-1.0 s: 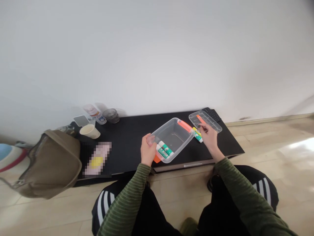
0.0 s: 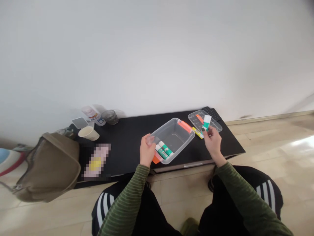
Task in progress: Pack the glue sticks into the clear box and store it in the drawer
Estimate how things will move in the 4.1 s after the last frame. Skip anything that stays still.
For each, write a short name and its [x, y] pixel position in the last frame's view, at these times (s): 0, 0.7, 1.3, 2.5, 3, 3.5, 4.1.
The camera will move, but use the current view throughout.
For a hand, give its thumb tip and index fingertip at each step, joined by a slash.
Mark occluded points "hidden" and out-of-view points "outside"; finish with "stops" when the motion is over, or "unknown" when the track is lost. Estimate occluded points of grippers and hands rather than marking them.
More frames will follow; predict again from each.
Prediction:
clear plastic box with orange latches: [172, 140] [172, 141] [172, 141] [175, 141] [180, 141] [182, 139] [184, 140]
green and white glue stick: [206, 123] [194, 130] [175, 141] stops
yellow glue stick: [198, 133] [198, 133] hidden [196, 131] [202, 117] [185, 144] [192, 141]
left hand: [154, 145]/[150, 135] [154, 145]/[152, 135] [155, 145]/[152, 135] [156, 142]/[156, 131] [161, 138]/[163, 128] [164, 136]/[166, 127] [164, 136]/[166, 127]

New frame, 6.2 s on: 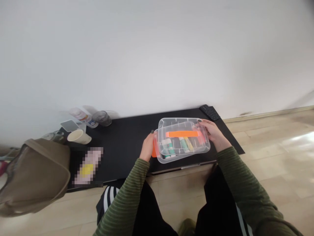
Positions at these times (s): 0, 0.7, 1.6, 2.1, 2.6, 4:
clear plastic box with orange latches: hidden [180, 144] [179, 144] [178, 144] [178, 144] [164, 163]
clear lid with orange handle: [183, 135] [179, 140] [179, 141] [178, 140] [178, 140] [163, 159]
green and white glue stick: [165, 149] [165, 149] [167, 151] [167, 153] [166, 152] [147, 187]
green and white glue stick: [171, 147] [171, 147] [174, 150] [173, 152] [173, 152] [155, 191]
green and white glue stick: [184, 144] [184, 144] [185, 146] [185, 146] [185, 147] [173, 165]
yellow glue stick: [189, 144] [189, 144] [190, 145] [190, 145] [191, 146] [179, 164]
right hand: [199, 123]/[200, 122] [191, 123]/[190, 123] [196, 130]/[195, 134] [195, 134]/[193, 128] unknown

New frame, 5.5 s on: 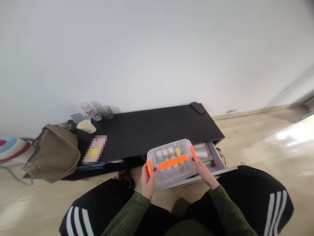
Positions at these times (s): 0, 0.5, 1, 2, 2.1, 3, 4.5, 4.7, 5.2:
clear plastic box with orange latches: [172, 166] [174, 170] [171, 164] [170, 149] [170, 149] [170, 149] [170, 149] [170, 149] [168, 160]
clear lid with orange handle: [172, 162] [174, 167] [171, 161] [170, 148] [170, 148] [170, 148] [170, 148] [170, 148] [168, 159]
white cabinet drawer: [191, 167] [191, 167] [191, 167] [187, 163] [184, 160] [182, 150] [183, 152] [184, 156] [185, 164]
yellow glue stick: [178, 153] [179, 172] [179, 165] [177, 159] [177, 159] hidden hidden hidden [172, 167]
left hand: [155, 168]/[152, 163] [157, 170]/[156, 168] [159, 167]/[157, 163] [178, 182]/[180, 189] [176, 176]/[178, 183] [173, 169]/[173, 172] [167, 158]/[168, 149] [168, 165]/[170, 157] [172, 188]/[176, 182]
right hand: [193, 159]/[188, 156] [186, 166]/[188, 167] [184, 168]/[182, 164] [178, 176]/[179, 184] [178, 171]/[178, 179] [177, 170]/[175, 169] [181, 156]/[184, 157] [180, 170]/[183, 173] [180, 160]/[179, 156]

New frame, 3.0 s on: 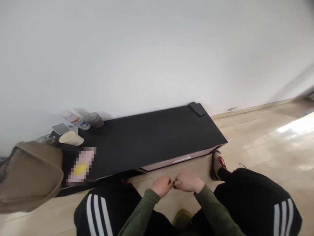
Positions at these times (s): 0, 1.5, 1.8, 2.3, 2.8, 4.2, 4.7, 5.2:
clear plastic box with orange latches: [165, 172] [165, 172] [165, 172] [165, 178] [177, 183] [165, 134] stops
clear lid with orange handle: [165, 169] [165, 169] [165, 169] [165, 174] [175, 180] [165, 131] [164, 129] [166, 131]
white cabinet drawer: [182, 159] [183, 159] [184, 165] [186, 175] [181, 160] stops
yellow glue stick: hidden hidden hidden [171, 177] hidden [169, 138] stops
left hand: [171, 183]/[172, 186] [165, 170]/[166, 159] [166, 178]/[168, 168] [171, 206]/[176, 197] [181, 223]/[186, 216] [147, 131]/[146, 130] [145, 132]/[146, 132] [144, 132]/[147, 137]
right hand: [176, 185]/[174, 182] [181, 163]/[184, 164] [180, 182]/[183, 184] [180, 169]/[179, 163] [185, 174]/[187, 169] [183, 128]/[185, 130] [184, 126]/[182, 128] [180, 125]/[179, 120]

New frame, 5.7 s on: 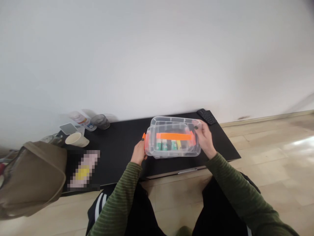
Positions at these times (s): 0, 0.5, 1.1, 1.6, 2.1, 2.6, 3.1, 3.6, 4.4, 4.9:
clear plastic box with orange latches: [171, 142] [161, 136] [161, 135] [158, 135] stops
clear lid with orange handle: [175, 136] [200, 123] [201, 130] stops
green and white glue stick: [159, 145] [153, 142] [154, 143] [151, 144] stops
green and white glue stick: [164, 145] [161, 140] [158, 140] [156, 142] stops
green and white glue stick: [174, 145] [168, 137] [168, 136] [167, 136] [168, 135] [170, 134] [185, 156] [193, 141] [188, 144] [188, 144]
yellow glue stick: [179, 144] [173, 135] [173, 134] [173, 132] [172, 129] [172, 126] [183, 151] [195, 139] [191, 142] [191, 141]
yellow glue stick cap: hidden hidden hidden hidden hidden [168, 126] [181, 151] [186, 153] [185, 147] [185, 147]
left hand: [147, 140]/[145, 147] [141, 141]/[143, 146] [140, 146]/[139, 144] [162, 149]/[162, 150] [166, 149]/[161, 152] [160, 142]/[161, 137] [182, 152]/[180, 146] [185, 157]/[182, 153] [182, 152]/[183, 142] [190, 165]/[192, 158]
right hand: [197, 127]/[197, 120] [209, 130]/[210, 123] [207, 147]/[196, 143] [169, 130]/[168, 129] unknown

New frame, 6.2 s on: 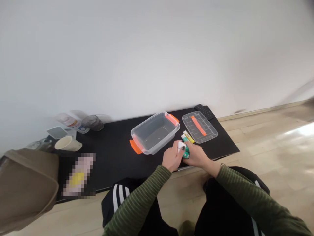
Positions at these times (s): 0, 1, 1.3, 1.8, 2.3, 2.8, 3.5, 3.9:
green and white glue stick: [185, 153] [197, 127] [192, 129] [192, 131] stops
green and white glue stick: [186, 149] [200, 125] [195, 127] stops
white glue stick cap: hidden [182, 151] [181, 147] [181, 145] stops
right hand: [183, 154]/[182, 141] [196, 132]/[201, 127] [194, 131]/[198, 127] [194, 136]/[197, 129] [207, 142]/[200, 158] unknown

